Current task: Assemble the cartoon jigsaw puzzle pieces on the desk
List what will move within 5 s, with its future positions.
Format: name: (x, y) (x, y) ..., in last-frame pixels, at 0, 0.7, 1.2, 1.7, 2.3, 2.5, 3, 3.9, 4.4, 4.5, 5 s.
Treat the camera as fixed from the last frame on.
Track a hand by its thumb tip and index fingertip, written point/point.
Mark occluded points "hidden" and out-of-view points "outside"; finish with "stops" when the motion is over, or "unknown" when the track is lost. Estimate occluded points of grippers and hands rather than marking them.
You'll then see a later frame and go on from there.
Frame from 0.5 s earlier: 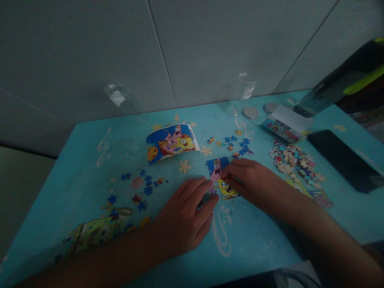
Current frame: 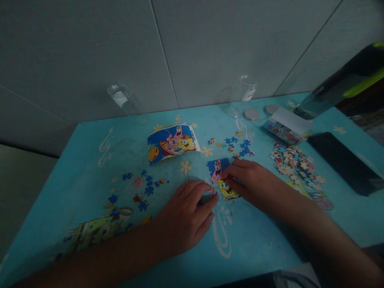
pink jigsaw piece: (212, 192) (213, 194) (214, 193) (215, 185) (217, 185) (217, 186) (217, 186) hidden hidden hidden (215, 204)
left hand: (211, 213)/(220, 198) (211, 201)/(215, 195) (214, 197)/(212, 194) (216, 190)/(215, 186) (216, 201)/(221, 191) (216, 202)/(223, 192) (215, 205)/(223, 192) (216, 208)/(222, 198) (222, 233)/(227, 218) (227, 246)/(232, 229) outside/(240, 287)

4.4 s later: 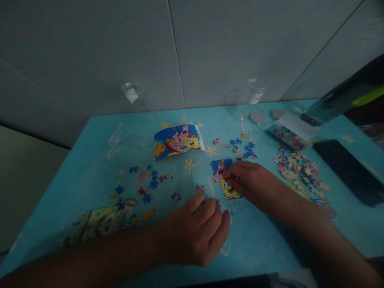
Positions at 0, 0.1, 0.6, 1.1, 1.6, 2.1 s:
left hand: (222, 230)/(228, 216) (227, 243)/(232, 227) outside/(237, 284) (234, 284)/(230, 274) (179, 199)/(177, 193) outside/(205, 273)

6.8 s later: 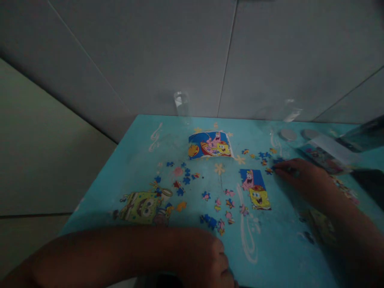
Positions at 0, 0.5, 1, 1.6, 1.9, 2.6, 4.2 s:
left hand: outside/(224, 282) outside/(224, 284) outside/(215, 280) outside/(223, 282) outside/(226, 283) outside/(228, 285) (208, 279)/(203, 278)
right hand: (278, 170)/(275, 169) (273, 170)/(270, 167) (251, 192)/(243, 180) (266, 176)/(256, 168) (251, 186)/(245, 176) (248, 187)/(243, 174) (259, 185)/(254, 182)

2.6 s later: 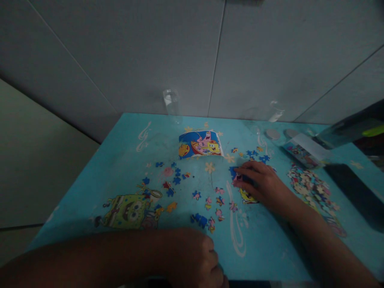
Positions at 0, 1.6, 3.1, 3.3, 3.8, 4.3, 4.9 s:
left hand: outside/(219, 279) (200, 276)/(195, 276) (150, 197)/(153, 186) (139, 196)/(143, 186) (142, 216)/(151, 198) (134, 218)/(142, 205) (156, 213)/(162, 200)
right hand: (237, 184)/(233, 171) (248, 181)/(243, 179) (245, 184)/(236, 179) (242, 191)/(233, 183) (235, 199)/(224, 189) (238, 200)/(226, 192) (238, 195)/(229, 189)

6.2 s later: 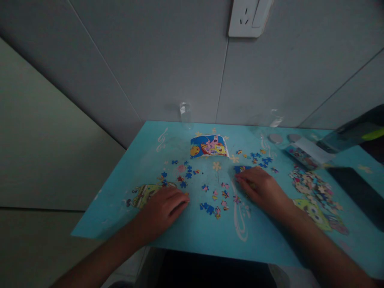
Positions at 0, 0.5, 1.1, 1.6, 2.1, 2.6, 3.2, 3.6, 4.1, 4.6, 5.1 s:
pink and blue jigsaw piece: (225, 186) (225, 184) (241, 178) (241, 178) (239, 180) (233, 179) (238, 177) stops
left hand: (186, 203)/(190, 200) (205, 174)/(207, 174) (199, 180)/(206, 178) (199, 179)/(206, 175) (198, 178)/(206, 173) (219, 193)/(224, 186) (233, 196)/(241, 183) (233, 195)/(241, 183) (231, 193)/(239, 184) stops
right hand: (241, 181)/(235, 179) (226, 188)/(226, 188) (246, 181)/(242, 176) (247, 180)/(242, 178) (244, 183)/(242, 183) (237, 181)/(239, 185) (244, 178)/(239, 172) stops

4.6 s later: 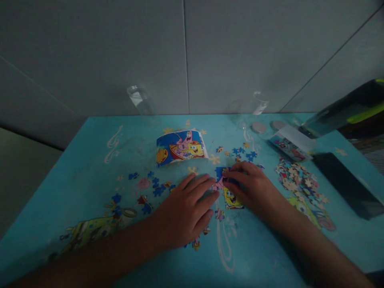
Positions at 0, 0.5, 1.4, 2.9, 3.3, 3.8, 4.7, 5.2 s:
left hand: (212, 212)/(221, 196) (212, 212)/(221, 196) (211, 213)/(221, 198) (212, 212)/(221, 194) (208, 205)/(221, 192) (207, 198)/(209, 193) (92, 242)/(100, 216) (99, 241)/(105, 216)
right hand: (228, 183)/(221, 176) (228, 183)/(221, 176) (228, 183)/(221, 178) (226, 192)/(217, 189) (224, 192)/(215, 190) (219, 189)/(217, 189) (236, 175)/(229, 168) (249, 167)/(245, 158)

